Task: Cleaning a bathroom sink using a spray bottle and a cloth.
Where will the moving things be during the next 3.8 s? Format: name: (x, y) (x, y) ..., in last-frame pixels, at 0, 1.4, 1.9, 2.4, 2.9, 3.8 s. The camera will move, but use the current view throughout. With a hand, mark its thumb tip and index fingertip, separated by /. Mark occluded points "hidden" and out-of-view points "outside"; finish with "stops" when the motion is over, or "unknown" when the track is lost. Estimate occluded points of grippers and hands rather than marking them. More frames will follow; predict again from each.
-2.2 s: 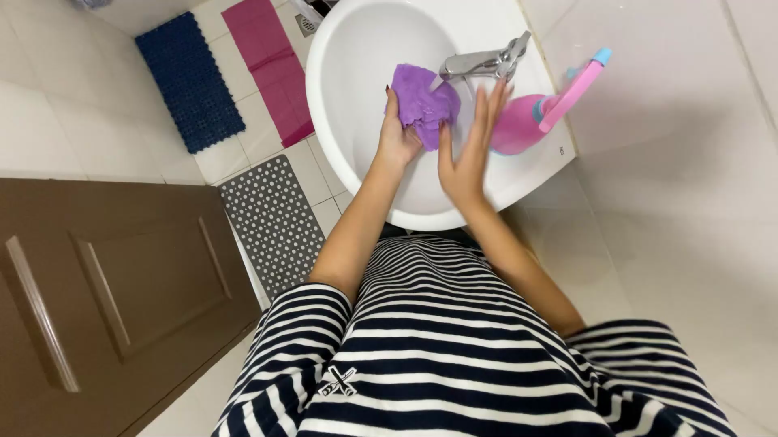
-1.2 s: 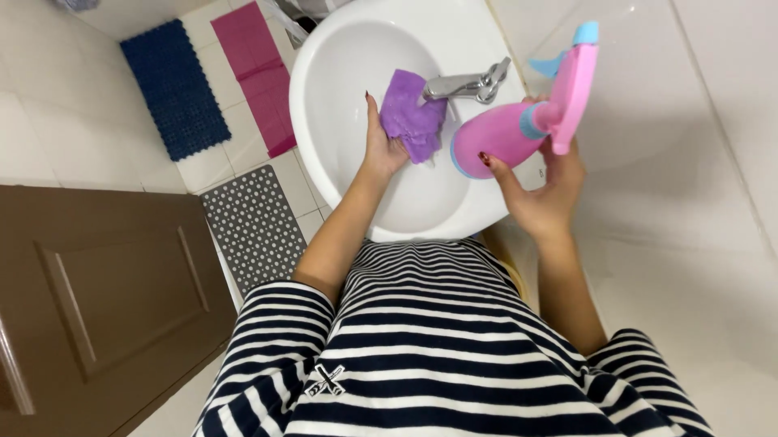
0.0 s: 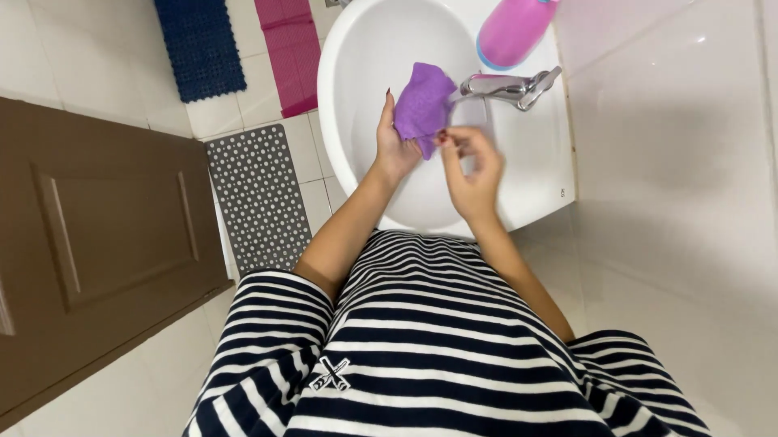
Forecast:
purple cloth: (424, 107) (433, 117) (434, 100) (434, 100) (438, 98) (424, 93)
left hand: (388, 93)/(431, 87) (415, 72)/(431, 91) (413, 81)/(421, 81) (414, 60)/(430, 77) (433, 58)/(439, 90) (403, 70)/(416, 86)
right hand: (458, 136)/(458, 125) (451, 78)/(447, 95) (453, 72)/(448, 69) (439, 84)/(445, 74) (448, 73)/(435, 81) (439, 79)/(441, 80)

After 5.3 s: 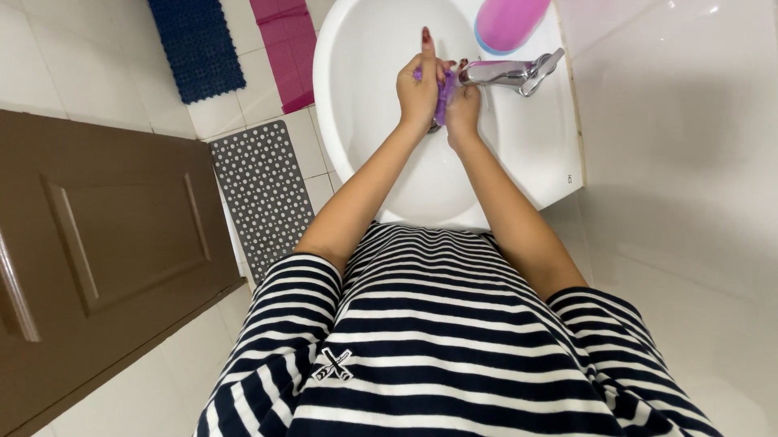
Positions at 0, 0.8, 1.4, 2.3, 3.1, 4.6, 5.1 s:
purple cloth: (445, 92) (439, 92) (455, 94) (448, 92) (445, 94) (444, 100) (439, 107)
left hand: (429, 43)/(441, 72) (419, 53)/(434, 63) (438, 50)/(448, 78) (422, 55)/(438, 85) (427, 70)/(438, 67) (421, 64)/(436, 86) (421, 63)/(427, 79)
right hand: (455, 77)/(450, 70) (450, 70)/(451, 75) (445, 89)/(469, 62) (457, 84)/(447, 100) (452, 88)/(469, 73) (458, 82)/(451, 76) (453, 93)/(455, 87)

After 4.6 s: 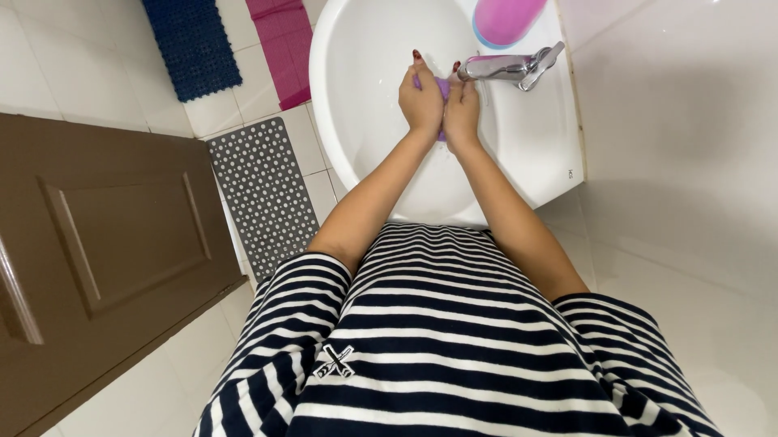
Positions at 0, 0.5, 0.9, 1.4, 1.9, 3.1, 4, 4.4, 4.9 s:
purple cloth: (442, 95) (438, 102) (435, 99) (434, 99) (443, 100) (434, 102) (441, 109) (427, 119) (405, 89)
left hand: (418, 58)/(434, 81) (419, 57)/(426, 73) (422, 102)/(405, 70) (409, 69)/(413, 77) (415, 73)/(428, 89) (406, 76)/(428, 80) (419, 79)/(441, 88) (428, 105)/(439, 91) (403, 78)/(401, 54)
right hand: (456, 76)/(450, 69) (452, 87)/(453, 80) (509, 100)/(510, 99) (518, 80)/(549, 54) (523, 81)/(543, 60) (524, 107)/(545, 64) (512, 72)/(548, 53) (457, 96)/(476, 79) (430, 96)/(434, 79)

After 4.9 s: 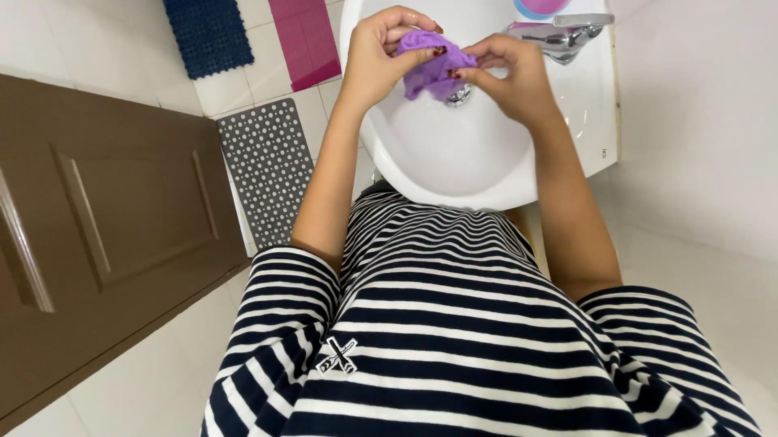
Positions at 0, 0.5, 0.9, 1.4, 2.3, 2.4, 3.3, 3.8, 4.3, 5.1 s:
purple cloth: (433, 66) (434, 63) (467, 59) (495, 27) (466, 89) (460, 90) hidden hidden (451, 57) (451, 81)
left hand: (432, 53)/(431, 28) (422, 45)/(415, 33) (406, 55)/(413, 8) (468, 71)/(437, 5) (450, 112)/(433, 61) (451, 81)/(436, 60) (488, 108)/(494, 100) (491, 142)/(481, 136) (447, 113)/(455, 90) (441, 35)/(445, 21)
right hand: (459, 74)/(463, 56) (468, 47)/(469, 46) (499, 22)/(493, 24) outside (495, 45)/(489, 50) (462, 53)/(487, 46) (452, 68)/(451, 76) (408, 86)/(451, 110) (431, 6)/(448, 44) (461, 79)/(451, 97)

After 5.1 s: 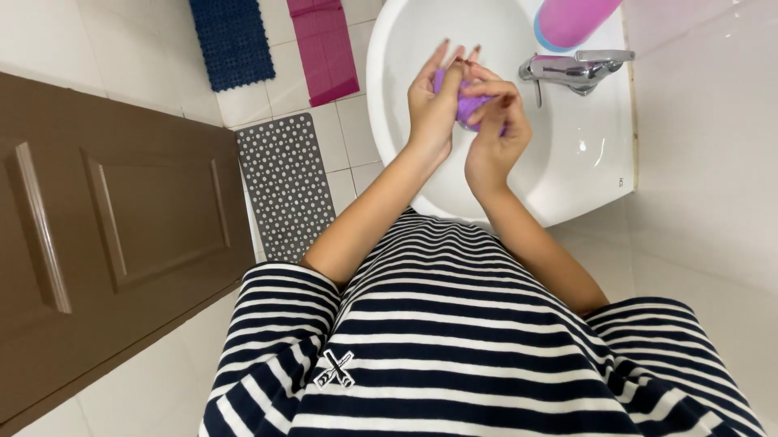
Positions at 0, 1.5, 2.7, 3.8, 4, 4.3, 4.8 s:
purple cloth: (468, 102) hidden (470, 136) hidden hidden (495, 142) hidden
left hand: (460, 58)/(464, 45) (504, 160)/(501, 155) (468, 108)/(492, 126) (516, 129)/(544, 125) (548, 174)/(558, 175) (525, 181)/(516, 185) (501, 177)/(494, 177)
right hand: (480, 101)/(469, 117) (413, 123)/(447, 138) (418, 184)/(443, 188) (533, 67)/(524, 92) (483, 71)/(511, 105) (436, 111)/(474, 125) (429, 128)/(462, 150)

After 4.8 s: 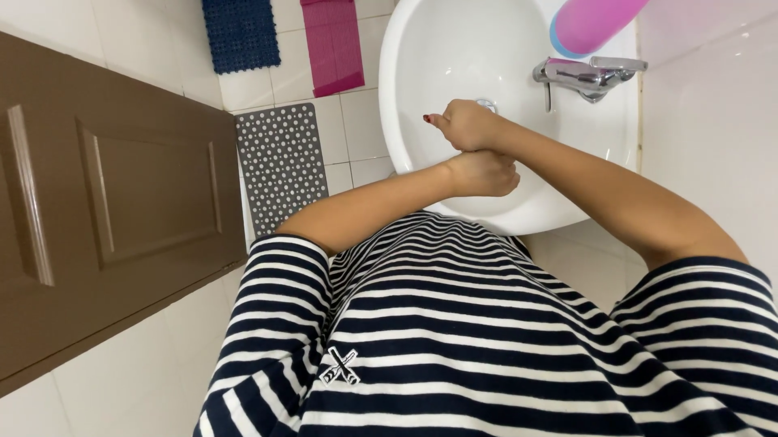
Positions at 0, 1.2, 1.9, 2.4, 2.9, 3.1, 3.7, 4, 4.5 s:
purple cloth: hidden (476, 118) (502, 118) (537, 132) (556, 205) (526, 168) (542, 135) (539, 140) (543, 152)
left hand: (497, 171)/(490, 171) (454, 108)/(467, 93) (440, 118)/(431, 100) (514, 188)/(496, 90) (478, 201)/(493, 188) (465, 156)/(472, 144) (433, 156)/(438, 135) (429, 150)/(442, 134) (427, 150)/(442, 137)
right hand: (429, 116)/(461, 141) (496, 109)/(484, 102) (535, 86)/(538, 82) (571, 75)/(578, 100) (659, 159)/(652, 185) (604, 150)/(612, 154) (515, 92)/(571, 60) (506, 107)/(563, 73) (518, 117)/(565, 81)

